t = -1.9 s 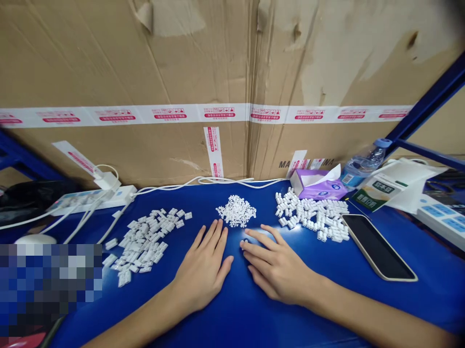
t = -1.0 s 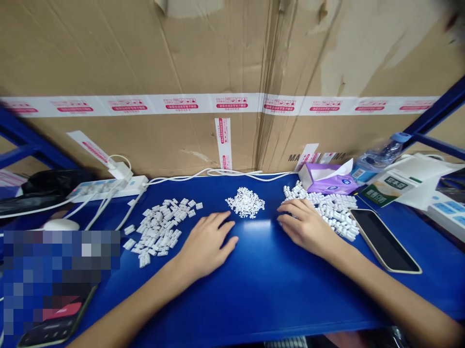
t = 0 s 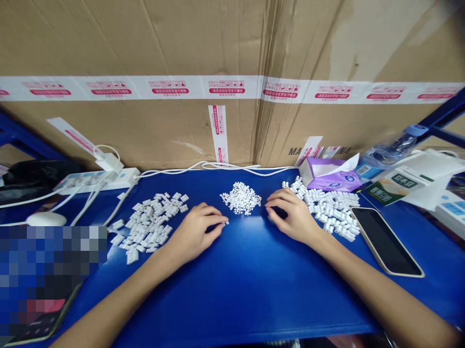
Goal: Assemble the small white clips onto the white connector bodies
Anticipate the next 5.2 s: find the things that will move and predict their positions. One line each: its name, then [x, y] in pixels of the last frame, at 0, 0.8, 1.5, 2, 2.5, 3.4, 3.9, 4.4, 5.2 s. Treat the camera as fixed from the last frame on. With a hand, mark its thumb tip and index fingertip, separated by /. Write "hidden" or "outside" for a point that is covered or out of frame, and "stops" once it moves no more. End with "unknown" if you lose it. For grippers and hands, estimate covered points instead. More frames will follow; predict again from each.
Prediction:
white connector body: [226, 221] [243, 229] [243, 229] [243, 228] [244, 230] stops
small white clip: hidden hidden hidden [250, 214] [247, 215] [245, 228] [244, 228] [243, 230] [245, 232]
left hand: [224, 222]/[231, 222] [219, 214]/[220, 206] [228, 215]/[229, 196] [238, 228]/[237, 219] [242, 235]/[243, 229] [242, 235]/[242, 232] stops
right hand: [270, 208]/[264, 209] [260, 220]/[259, 198] [261, 220]/[255, 200] [253, 215]/[249, 212] [251, 217]/[249, 218] [251, 226]/[245, 229] [253, 226]/[244, 228] [252, 229]/[244, 231] [246, 235]/[244, 232]

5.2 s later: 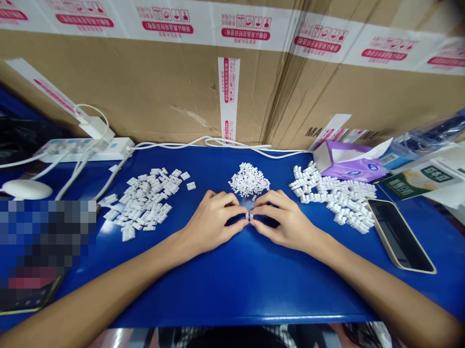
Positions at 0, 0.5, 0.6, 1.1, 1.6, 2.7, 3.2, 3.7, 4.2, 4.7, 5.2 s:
left hand: [247, 219]/[247, 217] [248, 219]/[247, 216] [248, 219]/[248, 215] [244, 216]/[246, 212] [242, 215]/[247, 211] [251, 196]/[257, 195] [248, 203]/[246, 206] [251, 210]/[257, 214] [251, 211]/[257, 219] [246, 213]/[254, 211] [248, 211]/[250, 213]
right hand: [253, 220]/[250, 216] [252, 219]/[251, 216] [253, 220]/[251, 215] [257, 219]/[256, 210] stops

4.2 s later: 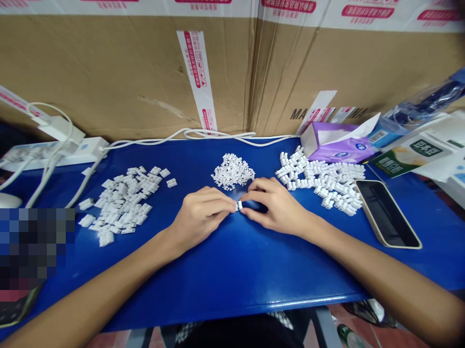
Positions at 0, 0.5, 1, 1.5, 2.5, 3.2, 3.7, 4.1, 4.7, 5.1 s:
small white clip: [236, 205] [233, 204] [233, 204] [236, 207] [236, 204] [236, 204] [237, 206] [237, 207] [226, 210] [229, 210]
left hand: [231, 205]/[238, 213] [228, 206]/[238, 204] [230, 205]/[233, 206] [235, 204]/[235, 206] [237, 208]/[238, 199] [237, 208]/[243, 204] [237, 208]/[243, 208] [237, 208]/[245, 206] [224, 211]/[231, 207] [228, 210]/[232, 212]

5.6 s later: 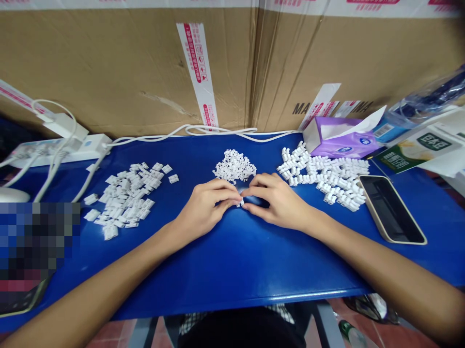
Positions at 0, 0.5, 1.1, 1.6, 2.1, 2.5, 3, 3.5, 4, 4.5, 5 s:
left hand: [238, 198]/[243, 202] [238, 197]/[243, 202] [238, 197]/[244, 201] [237, 201]/[244, 205] [232, 202]/[241, 202] [226, 210]/[231, 193] [220, 220]/[213, 192] [220, 220]/[213, 191] [220, 221]/[213, 192] stops
right hand: [244, 206]/[240, 199] [243, 208]/[240, 200] [244, 205]/[238, 201] [244, 205]/[236, 199] [243, 202]/[238, 195] [245, 207]/[243, 187] [244, 219]/[256, 184] [245, 218]/[256, 184] [248, 220]/[239, 192] [268, 198]/[270, 186] [275, 192]/[279, 175]

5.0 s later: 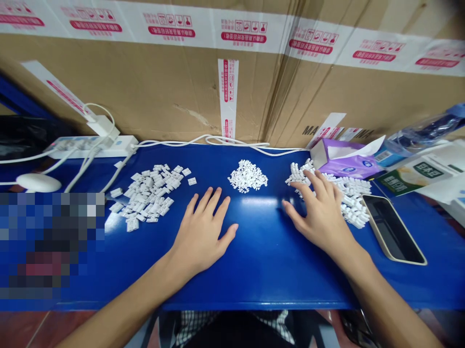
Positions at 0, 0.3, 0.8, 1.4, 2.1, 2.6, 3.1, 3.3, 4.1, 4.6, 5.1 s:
white connector body: [192, 182] [200, 188] [215, 199] [251, 206] stops
small white clip: hidden hidden hidden hidden [265, 185] [264, 188] [267, 188] [269, 193] [266, 190] [252, 207] [253, 207]
left hand: [233, 222]/[230, 199] [192, 187]/[205, 182] [219, 198]/[220, 200] [248, 207]/[242, 204] [248, 209]/[247, 201] [247, 209]/[248, 206] stops
right hand: [286, 202]/[290, 187] [269, 217]/[266, 201] [270, 216]/[267, 203] [275, 182]/[266, 177] [269, 189]/[265, 186] [266, 189]/[263, 187] [271, 191]/[265, 192] [273, 193]/[265, 194] [271, 192]/[263, 192] [257, 206]/[251, 208] [256, 207]/[252, 209]

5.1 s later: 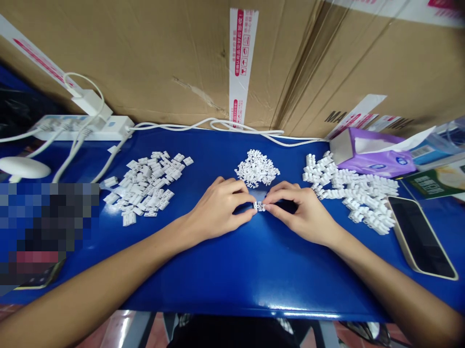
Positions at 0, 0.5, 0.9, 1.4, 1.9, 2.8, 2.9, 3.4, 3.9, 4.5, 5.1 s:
small white clip: hidden hidden hidden hidden hidden hidden hidden [236, 178] [233, 178] [255, 199] [256, 205]
left hand: [255, 208]/[256, 205] [255, 208]/[257, 205] [254, 209]/[256, 205] [255, 208]/[257, 205] [255, 208]/[257, 204] [244, 186]/[246, 177] [238, 181]/[241, 169] [232, 177]/[235, 178] [229, 177]/[230, 181] [253, 198]/[261, 202] [253, 201]/[260, 205]

